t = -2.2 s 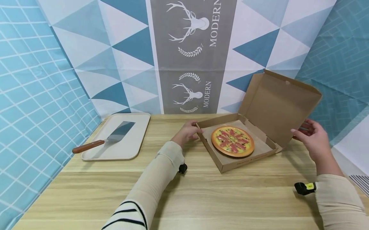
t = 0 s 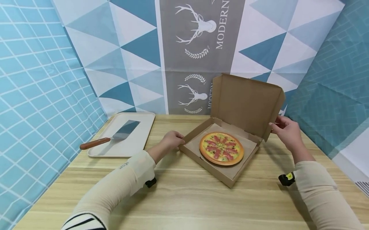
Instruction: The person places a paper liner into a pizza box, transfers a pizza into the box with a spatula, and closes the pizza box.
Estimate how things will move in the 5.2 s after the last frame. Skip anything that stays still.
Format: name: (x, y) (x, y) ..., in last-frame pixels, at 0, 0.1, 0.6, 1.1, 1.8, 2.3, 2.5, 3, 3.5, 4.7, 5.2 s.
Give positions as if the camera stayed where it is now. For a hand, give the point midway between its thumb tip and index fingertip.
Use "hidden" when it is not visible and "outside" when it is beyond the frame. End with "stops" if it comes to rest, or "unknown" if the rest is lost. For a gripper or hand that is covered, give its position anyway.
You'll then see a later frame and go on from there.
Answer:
brown cardboard pizza box: (234, 130) (234, 130) (227, 130) (221, 130) (217, 129) (217, 129) (217, 129) (215, 127) (209, 124) (204, 122) (206, 123)
round toy pizza: (221, 148) (221, 148) (219, 150) (216, 151) (215, 151) (215, 151) (215, 151) (214, 149) (209, 145) (205, 143) (205, 143)
paper liner sheet: (247, 146) (247, 146) (243, 144) (239, 142) (236, 140) (236, 140) (236, 140) (233, 137) (227, 133) (221, 129) (221, 129)
left hand: (181, 142) (181, 142) (176, 147) (176, 152) (181, 104) (188, 97) (188, 97) (181, 97) (174, 96) (173, 93) (175, 99)
right hand: (270, 119) (270, 119) (263, 116) (254, 113) (248, 113) (246, 113) (246, 112) (242, 108) (233, 104) (228, 102) (228, 107)

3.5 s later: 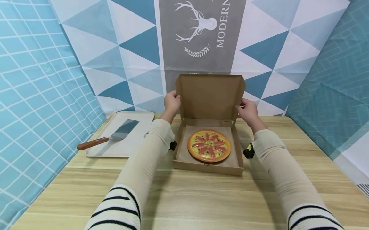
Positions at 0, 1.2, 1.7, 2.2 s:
left hand: (173, 96) (172, 92) (175, 99) (174, 107)
right hand: (234, 104) (228, 101) (229, 107) (229, 114)

